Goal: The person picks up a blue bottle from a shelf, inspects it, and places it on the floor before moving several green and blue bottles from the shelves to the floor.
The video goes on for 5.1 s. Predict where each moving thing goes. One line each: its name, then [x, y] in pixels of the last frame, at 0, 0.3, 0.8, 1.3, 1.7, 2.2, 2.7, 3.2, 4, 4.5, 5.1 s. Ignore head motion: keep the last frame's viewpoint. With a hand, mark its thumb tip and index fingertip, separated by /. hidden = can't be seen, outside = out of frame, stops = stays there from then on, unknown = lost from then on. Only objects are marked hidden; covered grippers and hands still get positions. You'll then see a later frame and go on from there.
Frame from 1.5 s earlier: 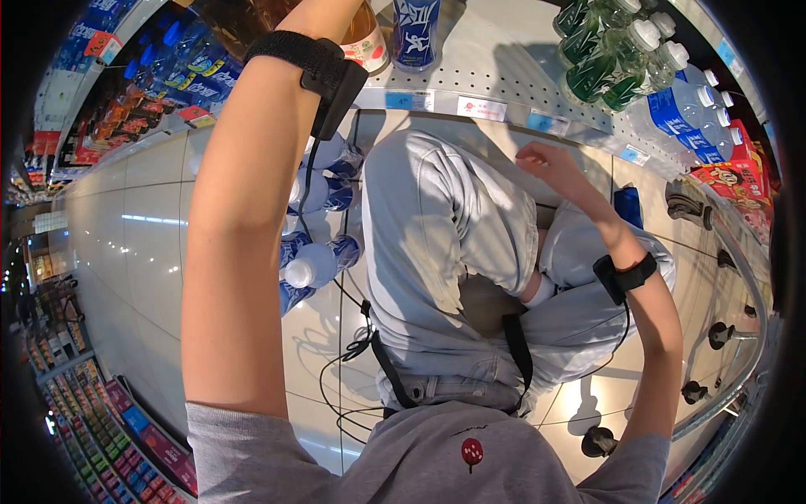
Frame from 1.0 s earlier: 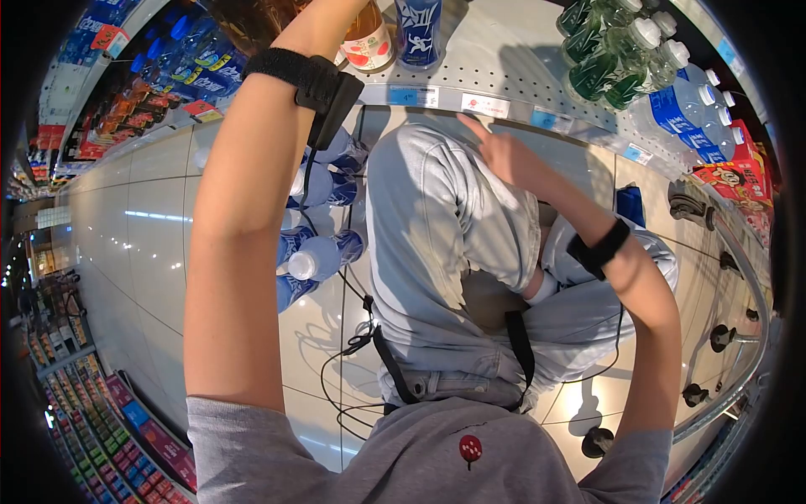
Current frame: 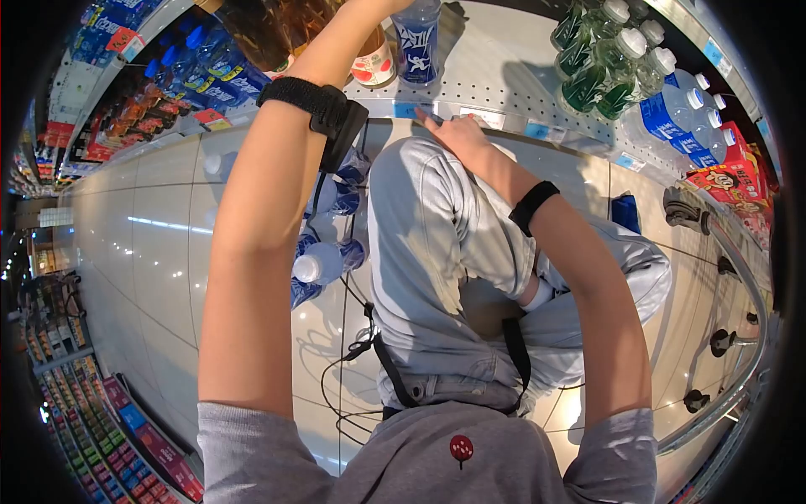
blue-label sports drink bottle: [417, 40] [418, 41] [418, 41] [446, 55] [566, 145] [540, 209] [462, 167] [451, 152] [423, 149] [447, 145] [479, 150]
left hand: outside outside outside [468, 16]/outside [646, 45]/[598, 46] [505, 196]/[497, 179] [415, 105]/[487, 128] [429, 111]/[468, 117] [358, 115]/[438, 99] [416, 107]/[468, 118] [485, 140]/[484, 129]
right hand: [439, 137]/[418, 106] [444, 137]/[422, 107] [451, 139]/[425, 110] [495, 154]/[502, 143] [544, 227]/[549, 140] [555, 241]/[526, 241] [506, 238]/[505, 180] [455, 220]/[483, 175] [444, 228]/[450, 194] [482, 197]/[470, 186] [522, 191]/[484, 195]

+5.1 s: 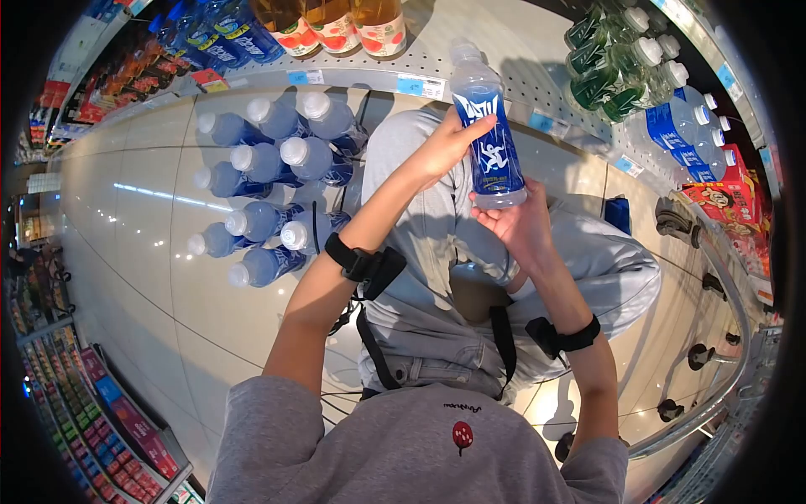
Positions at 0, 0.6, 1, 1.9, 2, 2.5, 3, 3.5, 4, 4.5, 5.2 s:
blue-label sports drink bottle: [486, 130] [491, 130] [473, 26] [440, 3] outside outside outside stops
left hand: [495, 119]/[493, 110] [505, 130]/[489, 108] [501, 53]/outside [447, 18]/outside [454, 11]/outside outside outside [574, 71]/[577, 71] [276, 285]/[256, 258] [266, 395]/[238, 370] [745, 395]/[741, 387]
right hand: [525, 175]/[486, 175] [530, 175]/[487, 175] [505, 187]/[484, 196] [505, 194]/[489, 201] [504, 194]/[488, 200] [511, 186]/[496, 194] [510, 191]/[494, 198] [501, 223]/[488, 229] [514, 230]/[502, 234] [518, 222]/[507, 229] [503, 211]/[490, 214]

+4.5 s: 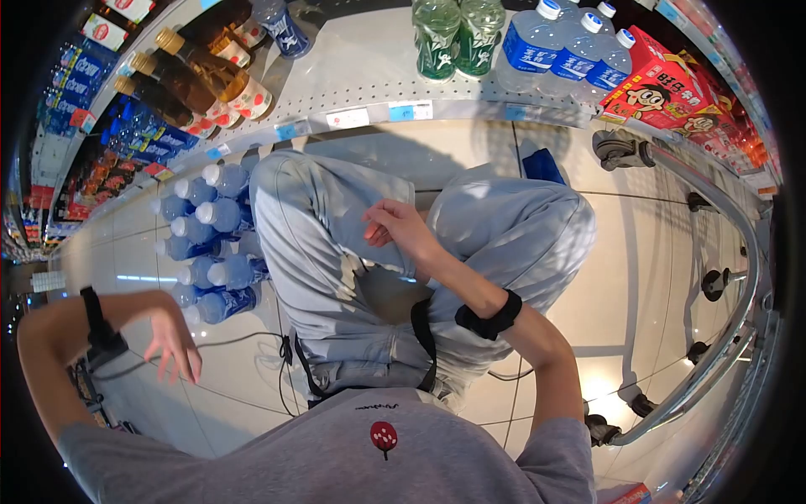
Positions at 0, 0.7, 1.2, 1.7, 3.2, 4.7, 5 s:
green sports drink bottle: outside outside outside outside outside [390, 35] [388, 34]
left hand: [194, 387]/[188, 379] [611, 305]/[634, 284] [426, 43]/[422, 40] [458, 43]/[424, 15] [415, 1]/outside [396, 13]/outside outside
right hand: [371, 210]/[365, 220] [362, 205]/[354, 213] [533, 54]/[521, 66] [471, 1]/outside outside outside outside

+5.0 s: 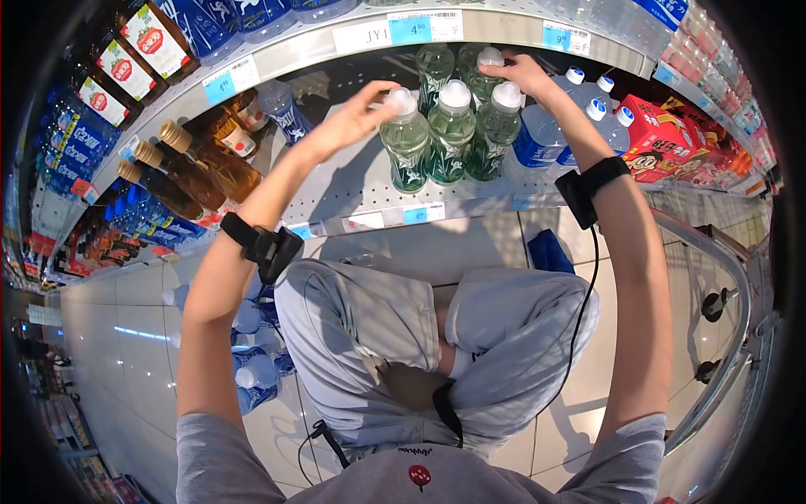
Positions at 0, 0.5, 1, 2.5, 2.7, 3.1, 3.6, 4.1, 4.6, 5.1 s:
green sports drink bottle: [433, 69] [434, 76] [412, 80] [391, 106] [391, 105] [389, 101] stops
green sports drink bottle: [469, 58] [469, 58] [469, 58] [436, 76] [438, 82] stops
left hand: [398, 102]/[396, 90] [425, 50]/[437, 44] [420, 67]/[410, 51] [403, 92]/[398, 72] [402, 93]/[397, 76] [401, 91]/[397, 77] [395, 88]/[382, 69] [296, 149]/[306, 140] [444, 190]/[389, 178] [311, 388]/[305, 353]
right hand: [478, 71]/[494, 56] [480, 74]/[483, 52] [483, 76]/[489, 57] [437, 59]/[437, 48] [435, 64]/[436, 54] [437, 70]/[439, 54] [426, 63]/[432, 46] [493, 90]/[496, 79] [470, 176]/[508, 170] [418, 387]/[396, 375]

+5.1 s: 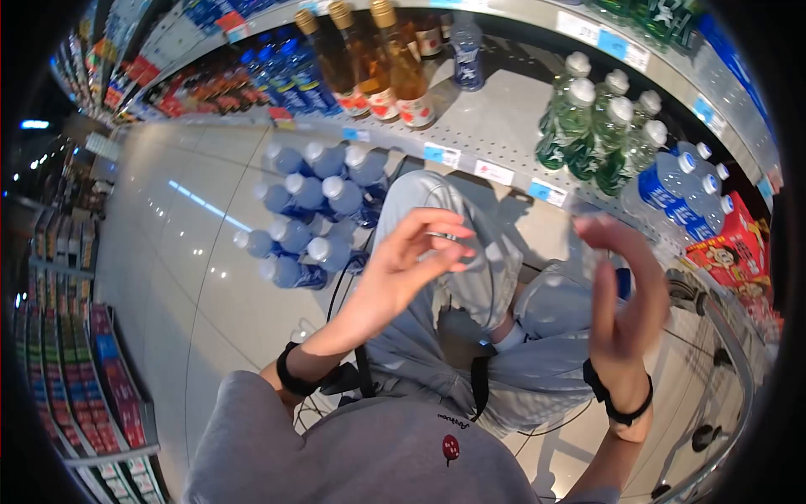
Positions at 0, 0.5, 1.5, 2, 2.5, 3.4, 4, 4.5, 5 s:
blue-label sports drink bottle: [335, 255] [335, 255] [406, 123] [512, 76] [509, 56] [533, 66] [516, 100] [526, 86] [539, 67]
left hand: [454, 250]/[462, 219] [319, 250]/[308, 225] [407, 132]/[375, 85] [525, 68]/[506, 43] [527, 33]/[517, 17] [546, 36]/[539, 20] [533, 77]/[521, 51] [541, 62]/[528, 39] [551, 36]/[550, 24]
right hand: [597, 254]/[594, 231] [593, 412]/outside [487, 258]/[484, 239] [506, 265]/[508, 251] [505, 246]/[506, 233] [499, 235]/[498, 228] [485, 256]/[487, 245] [490, 261]/[492, 251] [500, 248]/[500, 241]

